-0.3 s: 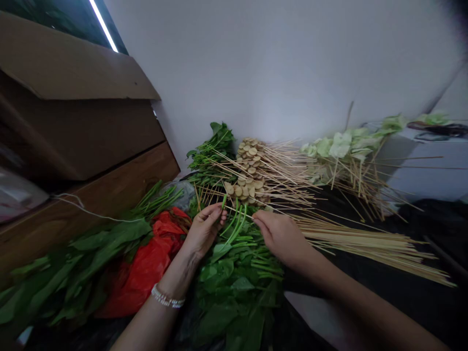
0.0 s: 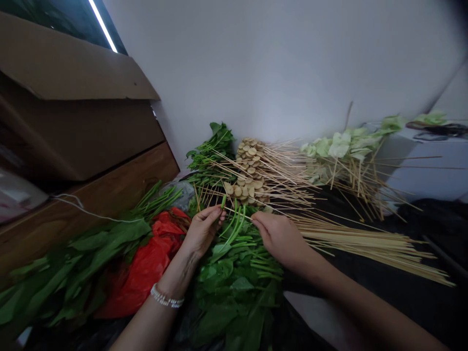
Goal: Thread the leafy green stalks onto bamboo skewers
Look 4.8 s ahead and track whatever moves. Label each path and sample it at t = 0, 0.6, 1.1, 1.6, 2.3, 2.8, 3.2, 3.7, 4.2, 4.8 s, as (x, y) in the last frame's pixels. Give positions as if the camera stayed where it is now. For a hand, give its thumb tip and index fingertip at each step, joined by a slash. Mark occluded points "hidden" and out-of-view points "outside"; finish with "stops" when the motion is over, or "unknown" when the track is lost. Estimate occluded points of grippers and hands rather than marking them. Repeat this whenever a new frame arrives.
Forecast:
bamboo skewer with green stalks: (244, 215) (244, 219) (265, 203) (265, 203) (247, 217) (247, 218) (246, 219) (245, 222) (254, 210) (272, 195)
leafy green stalk: hidden hidden hidden (242, 242) (221, 213) (222, 214) (223, 215) (225, 217) hidden hidden
left hand: (222, 211)/(222, 207) (228, 215)/(227, 214) (237, 222)/(237, 220) (246, 243)/(247, 242) (221, 210)/(221, 206) (223, 211)/(222, 207) (225, 212)/(223, 208) (227, 215)/(226, 211) (219, 207)/(224, 204) (245, 241)/(246, 241)
right hand: (255, 221)/(252, 228) (255, 225)/(251, 232) (276, 203)/(272, 212) (277, 207)/(271, 213) (260, 224)/(254, 229) (258, 225)/(253, 230) (258, 226)/(253, 231) (257, 229)/(252, 234) (264, 219)/(259, 225) (284, 202)/(277, 205)

